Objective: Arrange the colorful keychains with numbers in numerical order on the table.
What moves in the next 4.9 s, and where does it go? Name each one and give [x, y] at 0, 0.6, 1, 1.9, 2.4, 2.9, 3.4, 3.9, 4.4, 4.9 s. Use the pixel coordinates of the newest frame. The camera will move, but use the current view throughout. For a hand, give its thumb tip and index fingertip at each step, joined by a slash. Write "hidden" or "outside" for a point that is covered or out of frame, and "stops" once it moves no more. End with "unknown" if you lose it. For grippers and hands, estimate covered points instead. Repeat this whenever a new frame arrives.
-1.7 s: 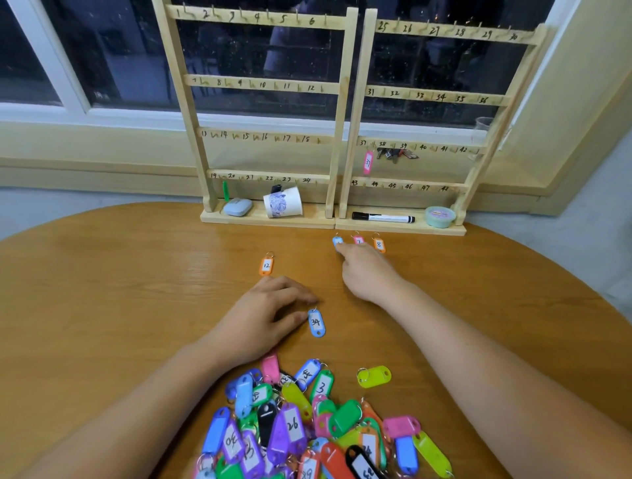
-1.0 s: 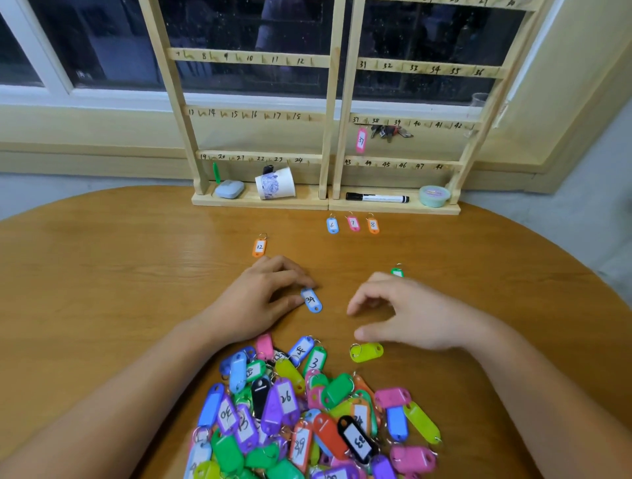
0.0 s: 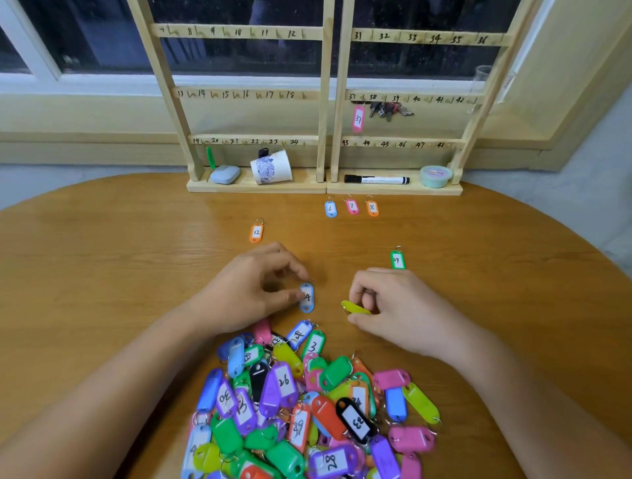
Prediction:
yellow key tag 41: [357, 308] [355, 327] [359, 303] [365, 285] [367, 285] [348, 280] [271, 298] [239, 315] [234, 319] [234, 319]
blue key tag 45: [299, 334] [306, 336] [302, 330] [331, 317] [334, 327] stops
pink key tag 26: [262, 332] [262, 332] [262, 332] [262, 332] [262, 332] [262, 332] [259, 333] [241, 344] [245, 338] [258, 309]
left hand: [300, 293]/[307, 280] [306, 348]/[307, 322] [300, 334]/[303, 320] [331, 302]/[321, 304] [339, 310]/[319, 308] [270, 268]/[265, 273] [263, 337]/[256, 325] [246, 340]/[232, 334] [257, 344]/[227, 330] [233, 332]/[226, 327]
right hand: [352, 319]/[362, 309] [355, 332]/[359, 321] [363, 305]/[363, 299] [370, 285]/[373, 283] [372, 285]/[375, 283] [356, 279]/[358, 278] [280, 291]/[273, 284] [251, 302]/[248, 299] [307, 281]/[303, 282] [341, 275]/[337, 277]

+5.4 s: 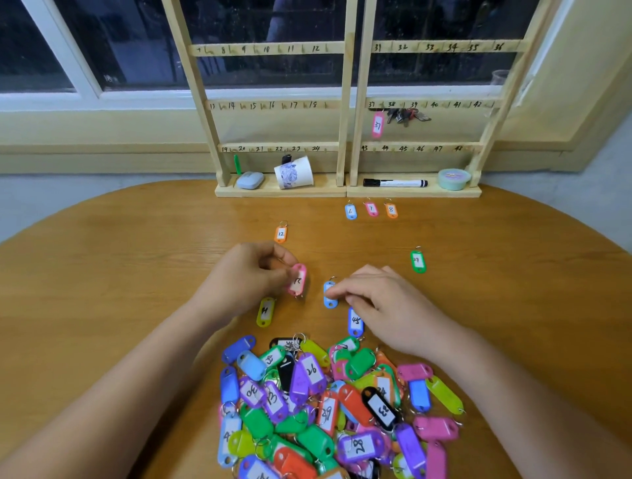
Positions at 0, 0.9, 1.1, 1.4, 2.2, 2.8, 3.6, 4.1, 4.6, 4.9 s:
pink key tag 26: [297, 279] [326, 280] [329, 291] [327, 285] [390, 261] [360, 265] [355, 265] stops
purple key tag 26: [312, 370] [312, 370] [312, 370] [312, 370] [312, 370] [312, 370] [312, 370] [311, 369] [339, 318] [369, 260]
left hand: [296, 273]/[295, 270] [313, 280]/[306, 283] [320, 299]/[320, 291] [320, 289]/[312, 285] [290, 277]/[288, 274] [279, 296]/[268, 286] [282, 303]/[274, 290] [299, 327]/[304, 317] [315, 348]/[316, 327] [317, 346]/[319, 334]
right hand: [351, 293]/[325, 292] [334, 284]/[337, 287] [336, 286]/[337, 291] [332, 294]/[334, 282] [391, 256]/[395, 253] [367, 259]/[369, 263] [333, 328]/[333, 321] [302, 376]/[307, 344] [330, 313]/[334, 303] [377, 255]/[378, 251]

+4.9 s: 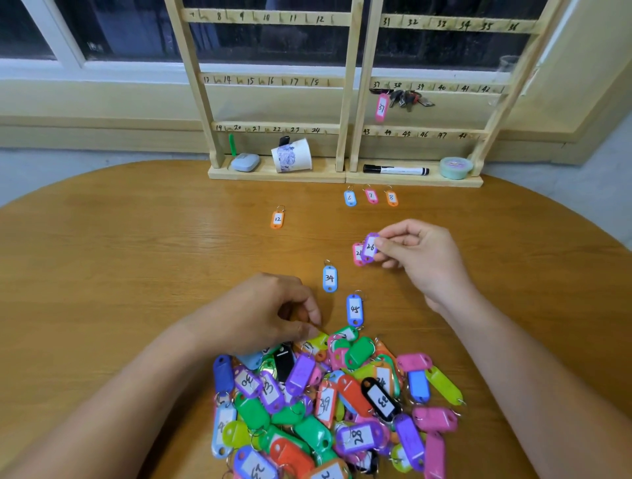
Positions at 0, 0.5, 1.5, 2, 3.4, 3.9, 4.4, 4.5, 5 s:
yellow key tag 6: [315, 344] [314, 337] [323, 304] [331, 289] [349, 198] stops
orange key tag 11: hidden hidden [316, 322] [316, 322] [314, 321] [320, 302] [322, 275] [321, 272] [256, 226]
left hand: [316, 334]/[317, 322] [309, 341]/[316, 323] [315, 295]/[320, 294] [315, 278]/[320, 273] [310, 323]/[311, 307] [310, 291]/[322, 285] [316, 276]/[312, 261] [316, 273]/[308, 269] [256, 220]/[251, 224]
right hand: [378, 242]/[379, 238] [364, 241]/[366, 241] [332, 289]/[325, 273] [336, 281]/[335, 267] [353, 191]/[354, 190] [334, 294]/[337, 295] [331, 285]/[334, 278] [331, 282]/[333, 276] [348, 269]/[346, 269]

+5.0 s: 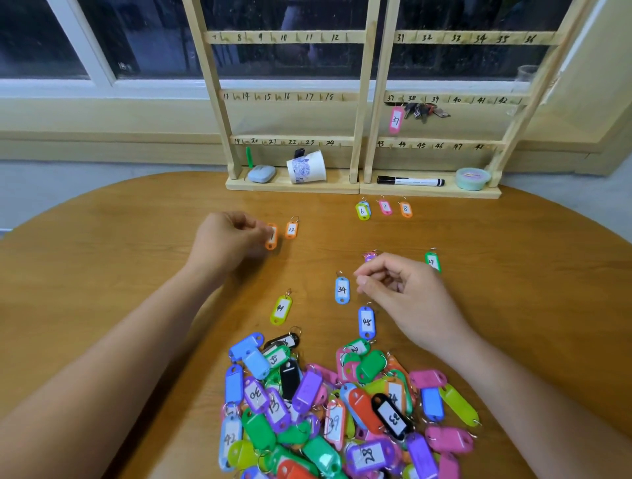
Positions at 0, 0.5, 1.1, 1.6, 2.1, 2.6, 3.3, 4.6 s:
green key tag 3: [357, 348] [357, 348] [357, 348] [357, 348] [354, 346] [352, 362] [351, 336] [375, 271]
light blue key tag 40: [256, 362] [256, 362] [256, 362] [256, 362] [257, 367] [253, 369] [259, 367] [319, 251]
left hand: [270, 231]/[265, 235] [270, 225]/[262, 224] [287, 275]/[269, 245] [261, 311]/[251, 278] [247, 355]/[249, 333] [231, 363]/[233, 357] [253, 366]/[260, 357] [308, 250]/[314, 256]
right hand: [361, 282]/[358, 281] [365, 284]/[359, 281] [367, 290]/[361, 289] [353, 325]/[352, 319] [354, 350]/[356, 339] [348, 358]/[354, 353] [352, 328]/[353, 321] [371, 274]/[368, 262]

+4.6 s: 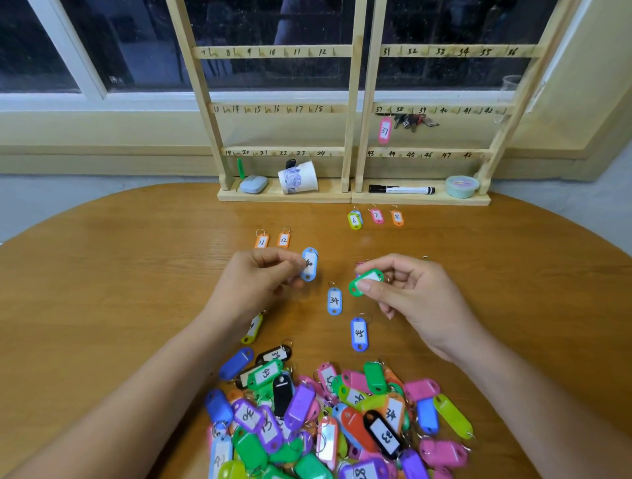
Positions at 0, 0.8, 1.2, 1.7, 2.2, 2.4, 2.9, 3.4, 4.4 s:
green key tag 3: [366, 282] [311, 204] [305, 206] [303, 218] [306, 220] stops
light blue key tag 40: [309, 264] [266, 246] [249, 237] [260, 246] [272, 245] [282, 250] [349, 266] [436, 303] [442, 317]
left hand: [299, 262]/[305, 267] [258, 242]/[261, 244] [238, 235]/[244, 236] [255, 243]/[255, 242] [266, 252]/[261, 246] [275, 256]/[269, 251] [305, 280]/[301, 270] [309, 296]/[309, 292] [302, 372]/[307, 352]
right hand: [362, 285]/[358, 273] [321, 203]/[319, 204] [314, 198]/[312, 202] [301, 212]/[302, 212] [286, 220]/[289, 228] [291, 251]/[290, 244] [354, 265]/[357, 260] [439, 301]/[443, 290] [446, 315]/[449, 313]

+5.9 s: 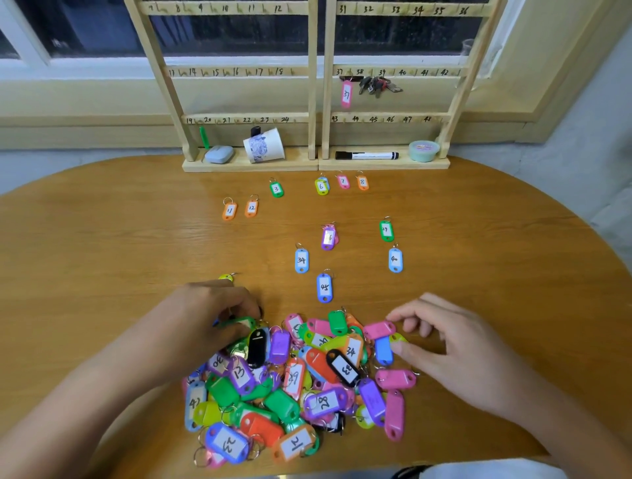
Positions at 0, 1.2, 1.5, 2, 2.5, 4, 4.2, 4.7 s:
green key tag 43: [240, 326] [270, 237] [267, 237] [261, 236] [258, 239] [302, 247] [304, 257] [307, 252]
pink key tag 35: [378, 330] [343, 234] [366, 222] [353, 241] [325, 259] hidden hidden hidden
left hand: [248, 328]/[259, 317] [266, 234]/[255, 228] [266, 232]/[259, 232] [261, 229]/[250, 224] [258, 230]/[250, 227] [290, 248]/[284, 233] [296, 253]/[291, 245] [291, 248]/[298, 251]
right hand: [397, 350]/[393, 331] [349, 233]/[341, 237] [371, 225]/[369, 221] [357, 239]/[357, 235] [328, 254]/[332, 251] [317, 250]/[309, 239] [314, 258]/[302, 241] [317, 248]/[318, 257]

